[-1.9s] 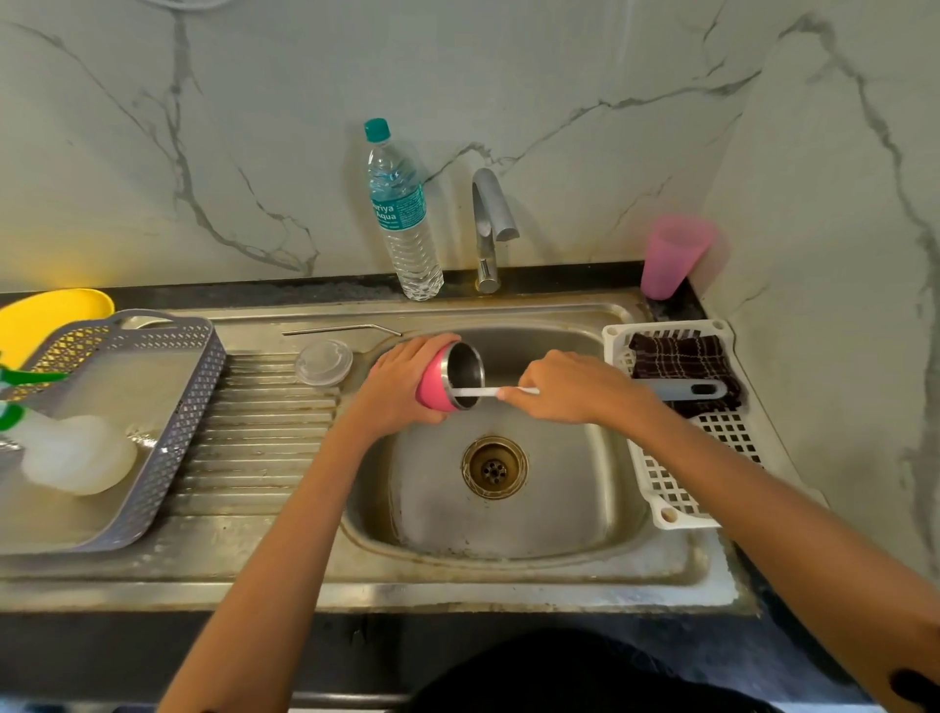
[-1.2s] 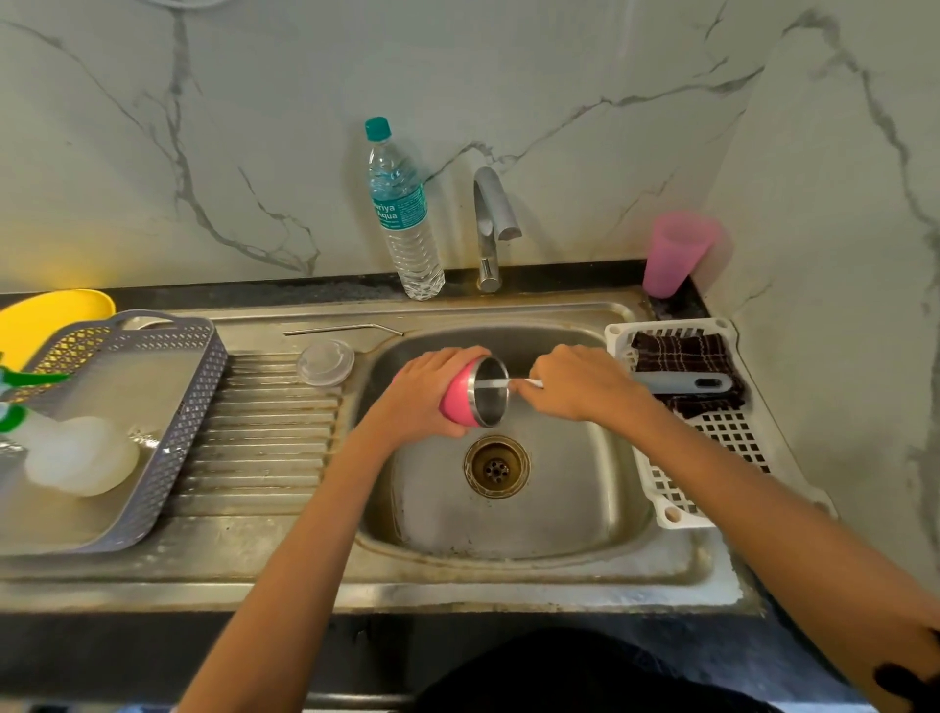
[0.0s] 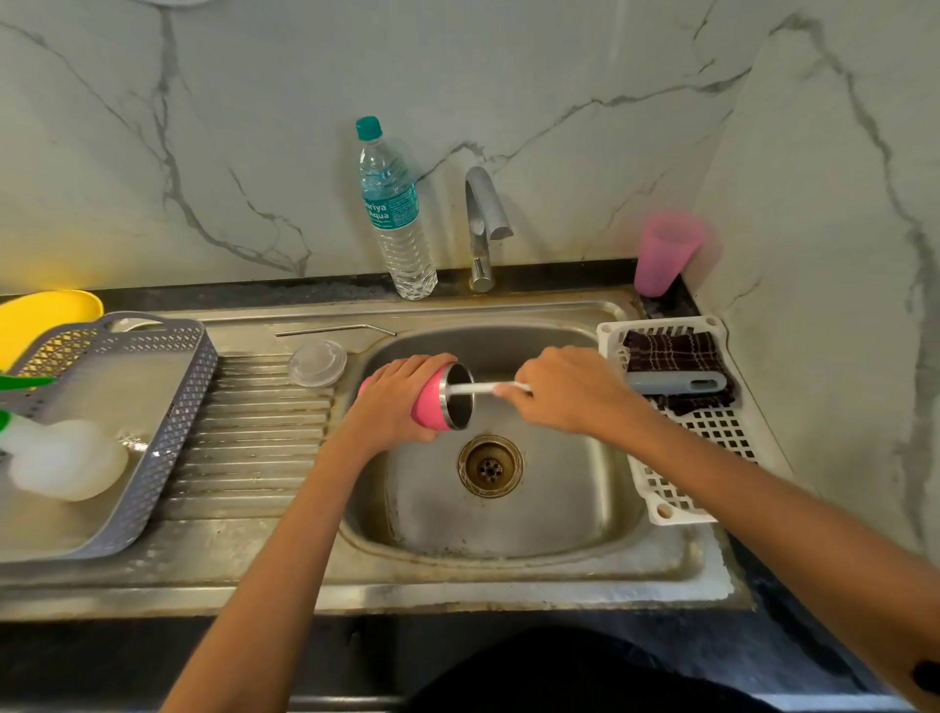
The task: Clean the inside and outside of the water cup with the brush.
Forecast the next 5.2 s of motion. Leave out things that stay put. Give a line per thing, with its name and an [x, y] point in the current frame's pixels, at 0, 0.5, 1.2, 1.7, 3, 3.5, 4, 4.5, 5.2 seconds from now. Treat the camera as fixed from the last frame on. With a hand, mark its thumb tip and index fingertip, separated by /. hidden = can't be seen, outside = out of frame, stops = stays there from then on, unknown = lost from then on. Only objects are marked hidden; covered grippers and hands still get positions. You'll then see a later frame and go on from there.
pink steel tumbler with bear print: [426, 397] [425, 376] [417, 388] [406, 367] [418, 384] [424, 373] [445, 393] [445, 389] [454, 376]
white and grey bottle brush: [526, 387] [536, 383] [545, 372] [526, 402] [545, 377] [535, 406] [530, 391] [537, 380] [529, 377]
left hand: [439, 437]/[451, 358] [440, 416]/[445, 332] [431, 427]/[440, 347] [419, 406]/[430, 327] [429, 423]/[441, 345] [435, 413]/[451, 336] [455, 431]/[472, 355] [459, 429]/[475, 352] [461, 416]/[476, 339]
right hand: [494, 380]/[540, 397] [505, 374]/[545, 400] [514, 365]/[559, 388] [495, 394]/[538, 420] [515, 368]/[556, 396] [504, 396]/[541, 421] [502, 381]/[544, 403] [508, 371]/[548, 396] [497, 366]/[546, 394]

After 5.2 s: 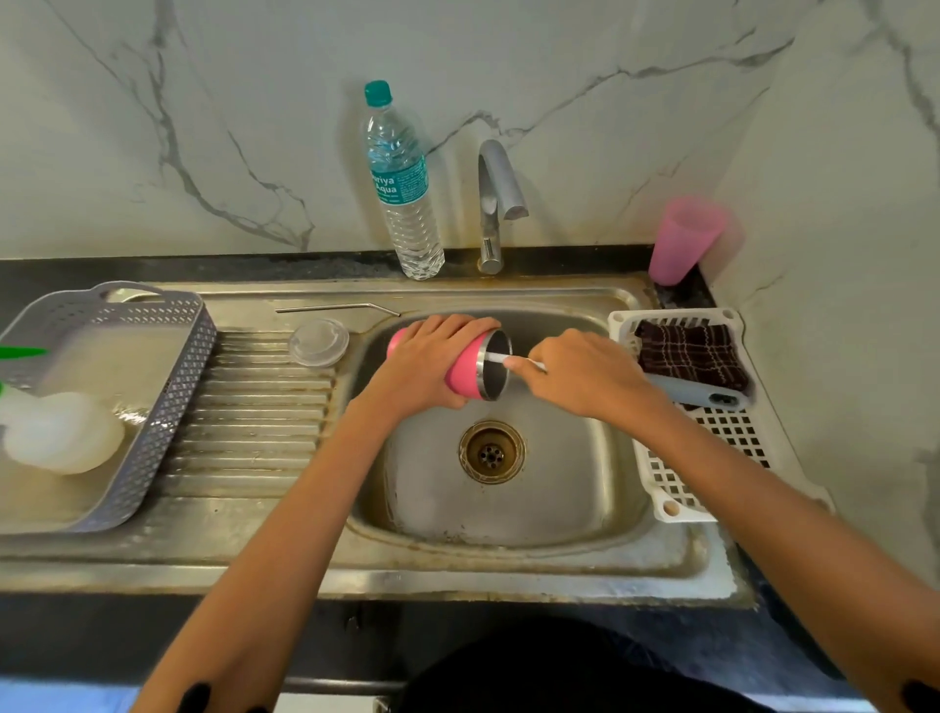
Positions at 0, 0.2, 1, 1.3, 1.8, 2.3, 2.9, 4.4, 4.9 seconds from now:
pink steel tumbler with bear print: [460, 362] [430, 362] [421, 357] [422, 353] [414, 353] [417, 347] [413, 348] [421, 360] [407, 374]
white and grey bottle brush: [539, 366] [562, 369] [549, 376] [553, 376] [539, 378] [518, 378] [524, 383] [540, 332] [547, 349]
left hand: [465, 403]/[485, 324] [444, 400]/[460, 321] [437, 397]/[451, 317] [436, 393]/[453, 313] [428, 394]/[441, 312] [432, 389]/[446, 308] [429, 389]/[439, 306] [431, 399]/[441, 317] [437, 375]/[395, 324]
right hand: [507, 353]/[556, 384] [519, 355]/[571, 386] [508, 367]/[561, 392] [511, 369]/[564, 393] [500, 366]/[551, 392] [482, 367]/[533, 395] [491, 368]/[539, 396] [503, 327]/[553, 349] [535, 344]/[563, 379]

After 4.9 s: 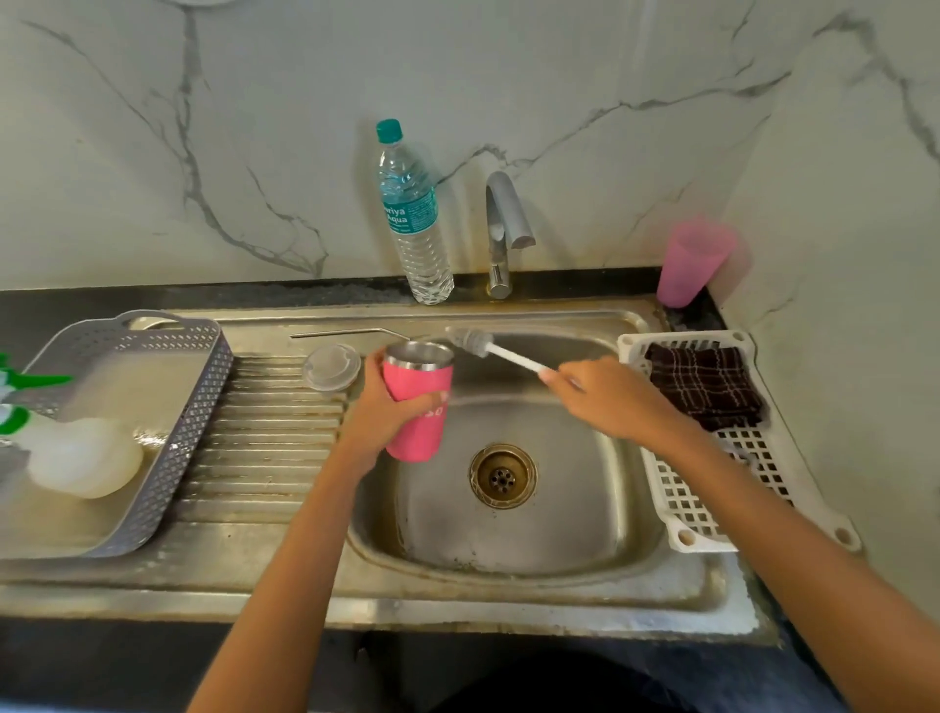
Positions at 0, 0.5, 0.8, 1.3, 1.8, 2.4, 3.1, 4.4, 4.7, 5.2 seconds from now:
pink steel tumbler with bear print: [417, 400] [451, 397] [458, 392] [468, 390] [438, 371] [465, 383] [458, 378] [441, 367] [409, 365] [437, 385]
white and grey bottle brush: [555, 375] [522, 409] [526, 404] [524, 392] [511, 400] [526, 388] [523, 388] [524, 405] [516, 437] [509, 391]
left hand: [447, 401]/[405, 351] [435, 361]/[451, 373] [449, 349]/[446, 366] [460, 347]/[458, 367] [422, 319]/[426, 348] [450, 336]/[454, 361] [442, 330]/[437, 358] [411, 327]/[450, 341] [383, 329]/[420, 339] [408, 346]/[452, 359]
right hand: [543, 369]/[572, 404] [521, 409]/[529, 443] [526, 402]/[534, 442] [524, 386]/[524, 421] [513, 395]/[520, 430] [523, 384]/[526, 419] [522, 385]/[525, 418] [521, 402]/[534, 438] [514, 436]/[525, 467] [507, 388]/[521, 425]

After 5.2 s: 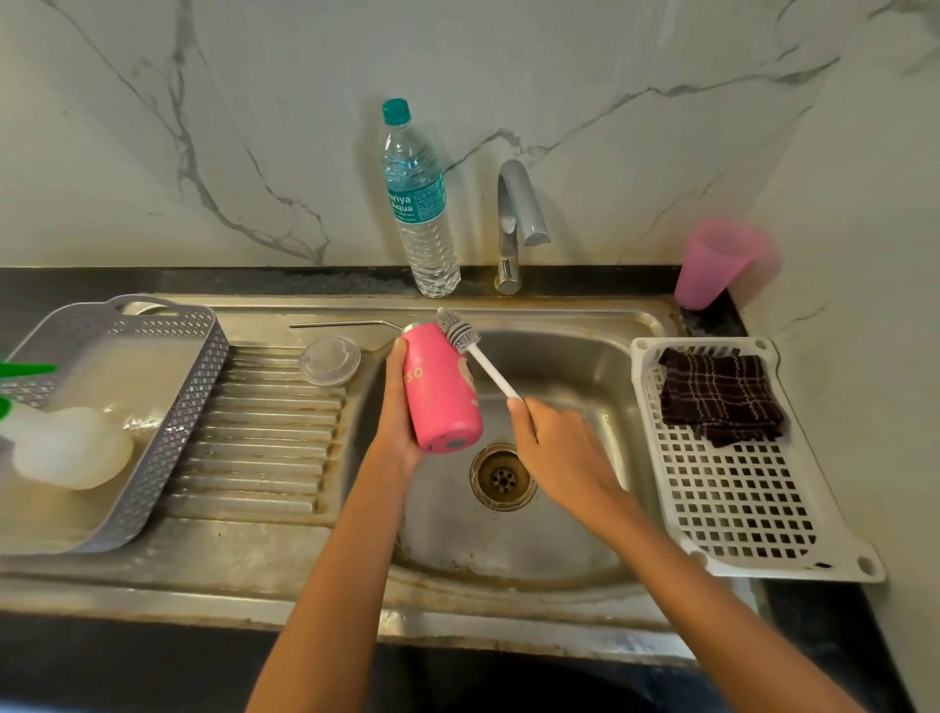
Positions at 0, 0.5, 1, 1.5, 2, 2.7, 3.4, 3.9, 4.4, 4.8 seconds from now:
pink steel tumbler with bear print: [439, 387] [445, 383] [469, 384] [450, 379] [413, 367] [430, 373] [460, 396] [451, 379] [436, 359] [434, 365]
white and grey bottle brush: [515, 398] [511, 442] [523, 386] [513, 385] [500, 433] [504, 397] [504, 386] [508, 392] [517, 426] [522, 430]
left hand: [410, 345]/[456, 359] [432, 341]/[459, 362] [450, 346]/[479, 363] [429, 340]/[455, 351] [388, 330]/[424, 336] [401, 340]/[436, 345] [433, 348]/[469, 361] [421, 331]/[457, 347] [404, 319]/[443, 332] [402, 326]/[436, 337]
right hand: [514, 395]/[527, 435] [510, 436]/[523, 467] [520, 384]/[531, 420] [512, 384]/[519, 417] [499, 434]/[511, 473] [504, 397]/[517, 436] [504, 382]/[514, 426] [507, 390]/[517, 431] [516, 425]/[527, 467] [520, 429]/[527, 468]

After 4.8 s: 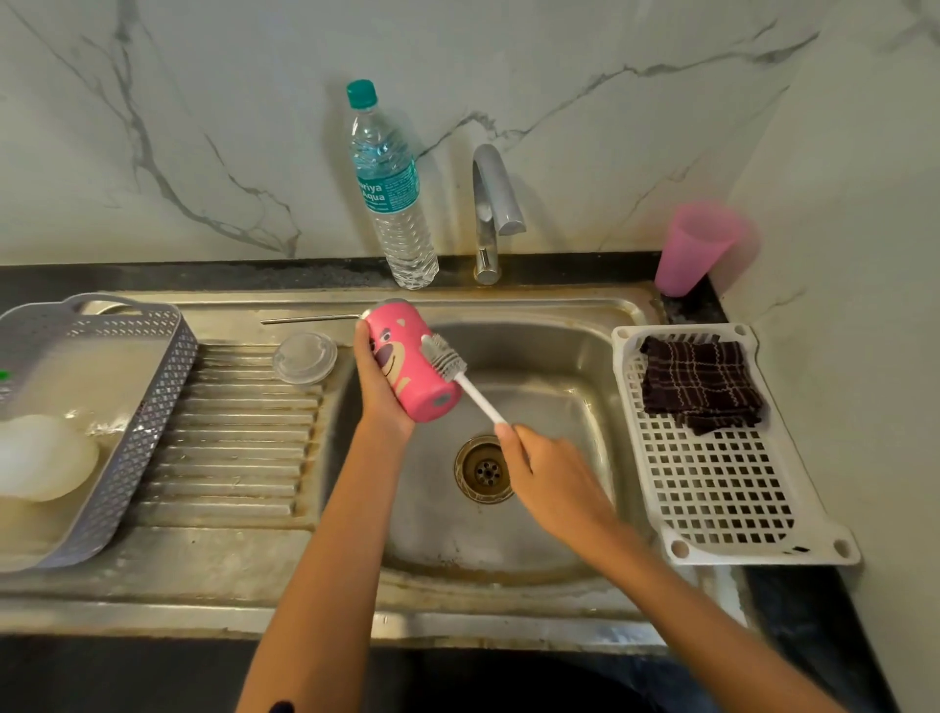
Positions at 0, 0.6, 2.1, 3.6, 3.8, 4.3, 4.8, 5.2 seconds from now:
pink steel tumbler with bear print: [411, 360] [440, 382] [414, 368] [402, 370] [409, 367] [393, 344] [408, 345] [406, 345]
white and grey bottle brush: [502, 425] [501, 382] [505, 429] [498, 423] [498, 390] [491, 396] [494, 371] [480, 377]
left hand: [376, 321]/[413, 331] [404, 339]/[452, 353] [396, 333]/[418, 343] [398, 354]/[400, 365] [397, 358]/[408, 364] [384, 333]/[391, 341] [397, 336]/[407, 342] [396, 334]/[414, 342]
right hand: [500, 425]/[509, 463] [496, 379]/[501, 423] [500, 433]/[515, 479] [493, 415]/[496, 460] [493, 384]/[493, 429] [488, 391]/[489, 434] [490, 368]/[488, 410] [477, 373]/[476, 422]

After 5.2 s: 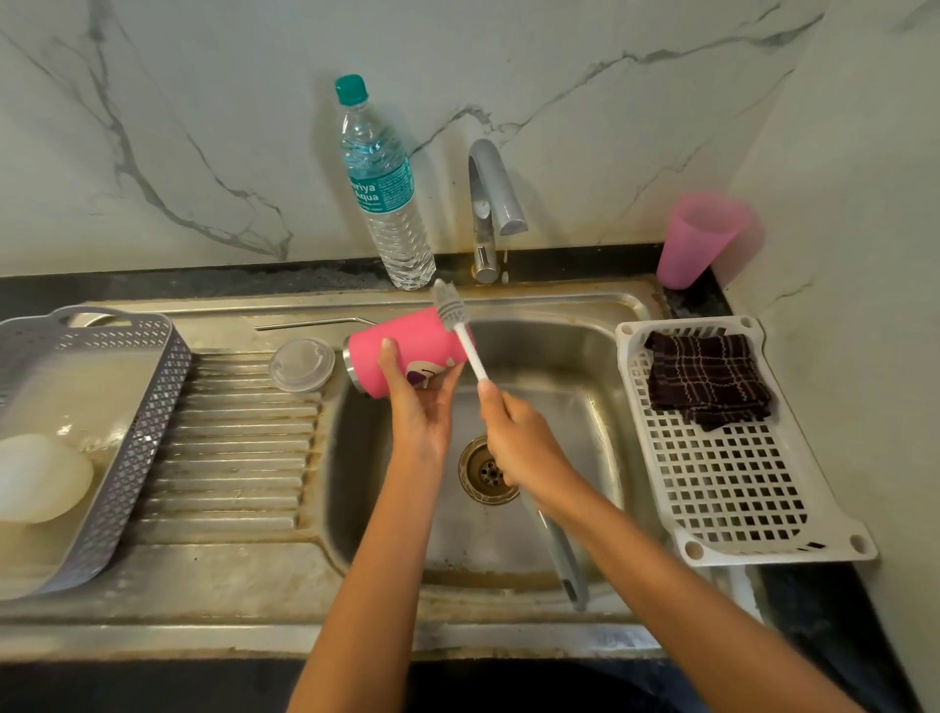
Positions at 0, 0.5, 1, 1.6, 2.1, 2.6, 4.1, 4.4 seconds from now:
pink steel tumbler with bear print: [405, 350] [410, 350] [397, 346] [397, 348] [420, 346] [413, 340] [222, 418] [219, 416]
white and grey bottle brush: [485, 382] [500, 384] [500, 406] [499, 412] [510, 374] [491, 406] [480, 397] [463, 405]
left hand: [395, 339]/[413, 346] [401, 342]/[414, 346] [385, 338]/[401, 342] [389, 337]/[400, 344] [416, 339]/[400, 349] [422, 332]/[379, 336] [279, 424]/[188, 395] [263, 448]/[162, 430]
right hand: [481, 378]/[482, 429] [500, 379]/[496, 420] [496, 403]/[498, 445] [495, 406]/[498, 452] [509, 368]/[502, 406] [488, 399]/[497, 445] [475, 392]/[487, 435] [461, 402]/[468, 432]

